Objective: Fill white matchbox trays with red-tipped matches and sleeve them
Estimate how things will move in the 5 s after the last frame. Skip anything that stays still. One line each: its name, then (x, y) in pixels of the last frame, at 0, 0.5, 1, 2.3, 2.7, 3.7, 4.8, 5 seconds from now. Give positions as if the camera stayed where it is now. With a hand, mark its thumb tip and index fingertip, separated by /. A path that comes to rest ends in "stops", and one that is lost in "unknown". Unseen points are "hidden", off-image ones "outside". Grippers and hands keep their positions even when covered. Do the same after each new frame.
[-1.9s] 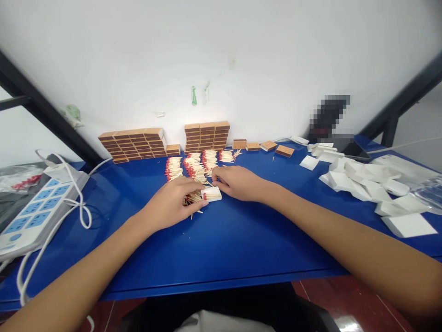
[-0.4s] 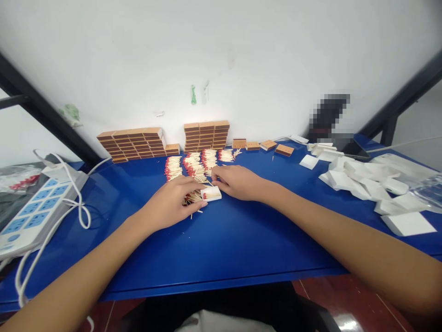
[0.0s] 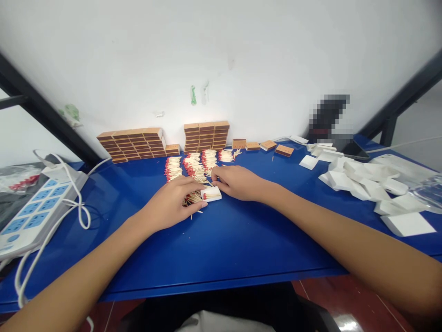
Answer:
white matchbox tray: (211, 194) (211, 194) (211, 194) (211, 193) (211, 194) (208, 187) (196, 169) (195, 172)
left hand: (206, 202)/(207, 190) (206, 203)/(207, 190) (205, 202)/(207, 190) (206, 203)/(207, 190) (205, 202)/(207, 190) (203, 195)/(202, 185) (192, 180)/(189, 170) (192, 181)/(188, 171)
right hand: (215, 182)/(217, 184) (215, 182)/(217, 184) (215, 182)/(216, 184) (215, 182)/(216, 185) (215, 182)/(216, 185) (222, 173)/(223, 174) (219, 175)/(222, 178) (222, 167)/(225, 169)

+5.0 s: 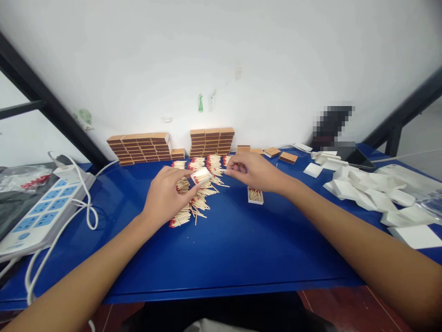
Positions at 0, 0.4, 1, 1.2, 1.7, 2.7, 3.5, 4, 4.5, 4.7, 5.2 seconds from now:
white matchbox tray: (201, 176) (206, 183) (200, 174) (202, 175) (203, 175) (209, 187) (202, 178) (211, 188) stops
left hand: (197, 185)/(194, 176) (204, 191)/(201, 180) (197, 182)/(193, 174) (198, 184)/(195, 176) (199, 183)/(196, 176) (208, 195)/(207, 184) (199, 185)/(195, 177) (208, 195)/(205, 184) stops
right hand: (227, 172)/(230, 175) (219, 182)/(221, 184) (223, 185)/(227, 185) (224, 186)/(229, 188) (216, 182)/(220, 183) (214, 186)/(216, 187) (226, 180)/(229, 183) (218, 185)/(221, 188) (220, 185)/(222, 188) stops

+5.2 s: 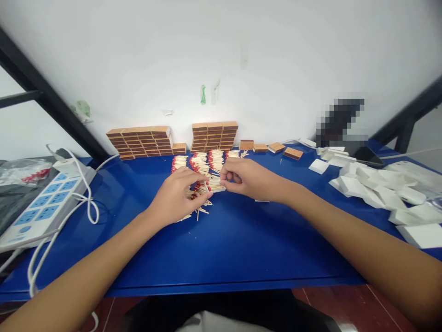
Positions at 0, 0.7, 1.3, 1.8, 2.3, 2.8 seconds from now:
white matchbox tray: (215, 184) (214, 187) (213, 187) (206, 174) (211, 182) (214, 189)
left hand: (211, 193)/(210, 181) (213, 194)/(212, 183) (214, 195)/(212, 185) (203, 181)/(200, 173) (209, 189)/(205, 179) (210, 197)/(210, 186)
right hand: (224, 183)/(225, 185) (217, 188)/(218, 189) (218, 191)/(218, 192) (222, 182)/(225, 184) stops

